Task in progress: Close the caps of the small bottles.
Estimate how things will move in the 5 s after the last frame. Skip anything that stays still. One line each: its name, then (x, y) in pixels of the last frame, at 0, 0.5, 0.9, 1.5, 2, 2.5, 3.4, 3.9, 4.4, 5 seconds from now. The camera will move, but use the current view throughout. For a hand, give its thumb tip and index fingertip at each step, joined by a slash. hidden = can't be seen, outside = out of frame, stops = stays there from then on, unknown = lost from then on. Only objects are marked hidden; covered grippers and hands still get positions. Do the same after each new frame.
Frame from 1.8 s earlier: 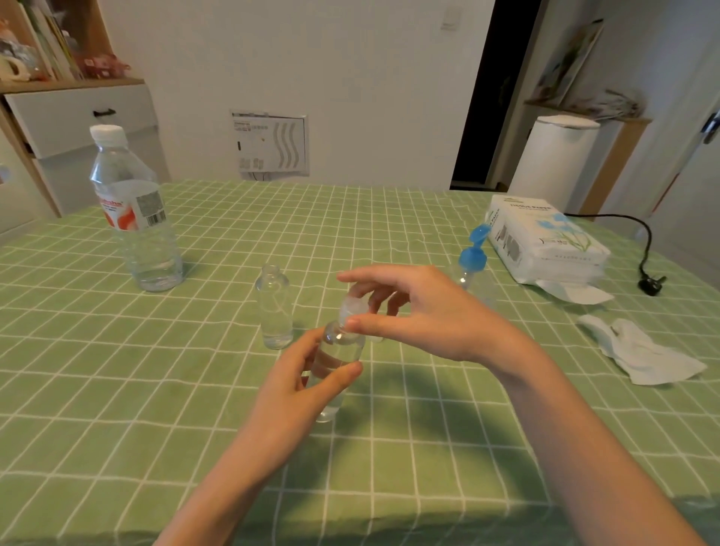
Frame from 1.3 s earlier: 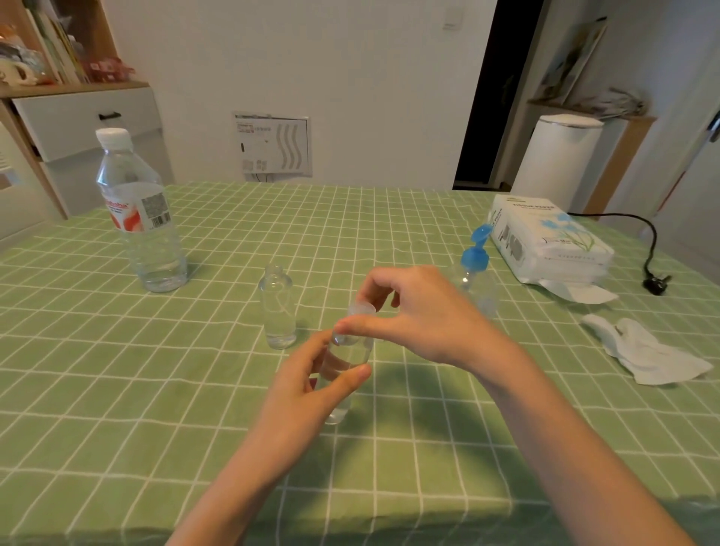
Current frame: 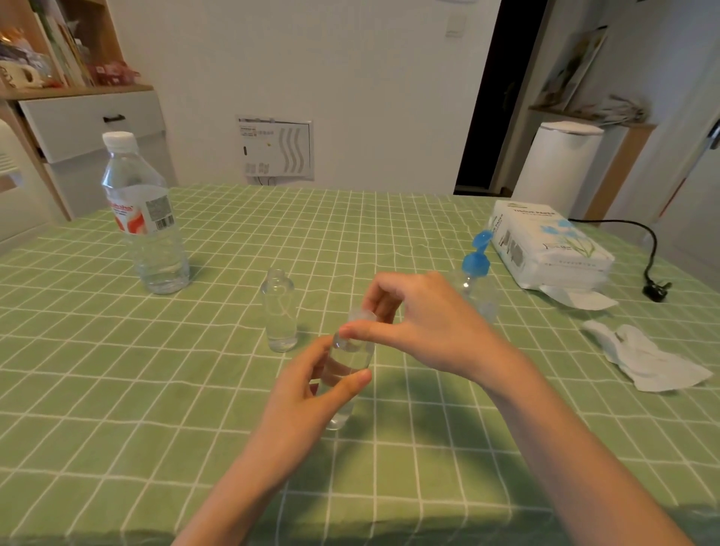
small clear bottle: (345, 378) (344, 367) (334, 344) (333, 342) (325, 346) stops
small clear bottle: (280, 312) (280, 312) (280, 312) (280, 312) (280, 312) (279, 310) (305, 439) (313, 429) stops
translucent bottle cap: (361, 321) (356, 310) (336, 299) (333, 303) stops
translucent bottle cap: hidden (380, 337) (380, 335) (380, 333) (387, 346) (382, 368) (344, 353) (339, 362) (340, 358) (344, 355)
left hand: (371, 377)/(365, 339) (372, 364)/(361, 330) (356, 346)/(348, 318) (356, 354)/(346, 322) (274, 344)/(259, 326) (302, 315)/(286, 297) (345, 450)/(336, 389) (352, 441)/(344, 399) stops
right hand: (334, 329)/(355, 320) (338, 313)/(335, 296) (360, 331)/(361, 283) (367, 337)/(379, 315) (378, 348)/(380, 334) (371, 375)/(368, 358) (335, 370)/(330, 337) (335, 369)/(308, 340) (329, 371)/(308, 313) (315, 373)/(331, 352)

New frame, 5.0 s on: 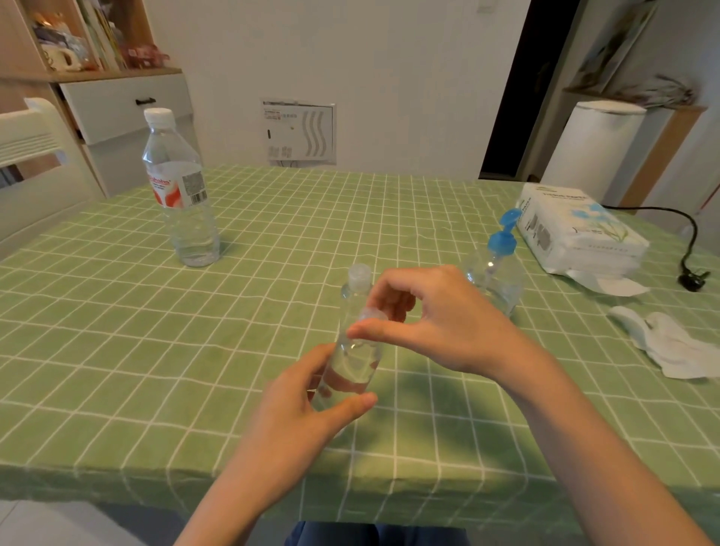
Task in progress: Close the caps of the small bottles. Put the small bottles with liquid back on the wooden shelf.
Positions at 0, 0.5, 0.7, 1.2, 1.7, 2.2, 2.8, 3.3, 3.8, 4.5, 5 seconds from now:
small clear bottle: (353, 308) (353, 308) (353, 308) (353, 308) (353, 308) (353, 308) (356, 316) (359, 288) (431, 212) (445, 365) (333, 366)
small clear bottle: (347, 377) (341, 373) (347, 376) (347, 375) (345, 374) (329, 358) (293, 309) (302, 274) (292, 168) (251, 330) (65, 408)
translucent bottle cap: (360, 277) (360, 277) (360, 277) (360, 277) (360, 277) (360, 277) (363, 278) (369, 264) (444, 185) (433, 313) (321, 314)
translucent bottle cap: (371, 320) (366, 320) (372, 323) (374, 325) (372, 330) (356, 305) (291, 262) (295, 249) (287, 174) (237, 311) (70, 374)
left hand: (377, 402)/(369, 361) (377, 397)/(367, 351) (378, 398)/(370, 357) (378, 399)/(370, 354) (375, 400)/(367, 361) (368, 381)/(348, 343) (313, 315)/(315, 296) (311, 291)/(319, 282) (298, 177)/(320, 224) (256, 337)/(282, 349) (101, 373)/(153, 424)
right hand: (344, 334)/(358, 318) (356, 337)/(336, 293) (354, 336)/(351, 306) (356, 336)/(362, 321) (351, 344)/(351, 318) (332, 315)/(338, 291) (336, 324)/(349, 288) (346, 296)/(346, 282) (403, 200)/(408, 217) (414, 353)/(413, 349) (308, 370)/(302, 353)

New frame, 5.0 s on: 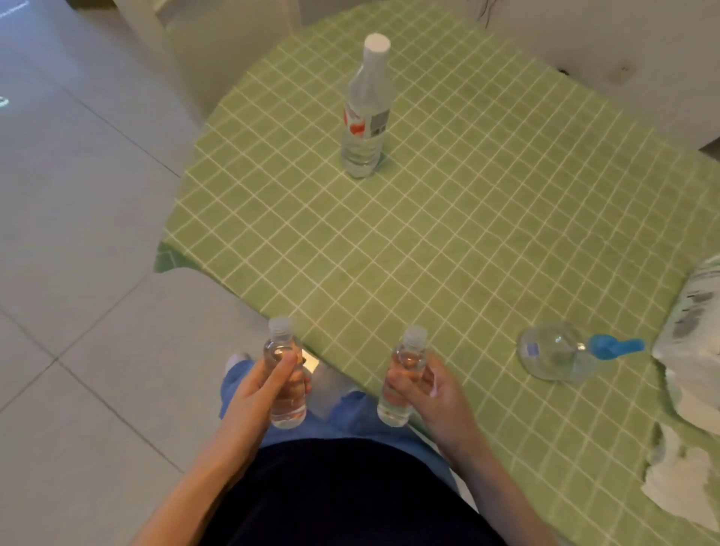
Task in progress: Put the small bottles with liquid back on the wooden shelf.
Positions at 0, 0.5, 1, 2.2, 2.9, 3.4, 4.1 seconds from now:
small clear bottle: (402, 385) (233, 333) (28, 285) outside outside outside outside
small clear bottle: (286, 381) (112, 348) outside outside outside outside outside
translucent bottle cap: (414, 338) (238, 286) (17, 236) outside outside outside outside
translucent bottle cap: (280, 329) (107, 299) outside outside outside outside outside
left hand: (297, 355)/(307, 361) (108, 324)/(143, 329) outside outside outside outside outside
right hand: (388, 377)/(390, 361) (217, 329)/(220, 311) (10, 285)/(8, 274) outside outside outside outside

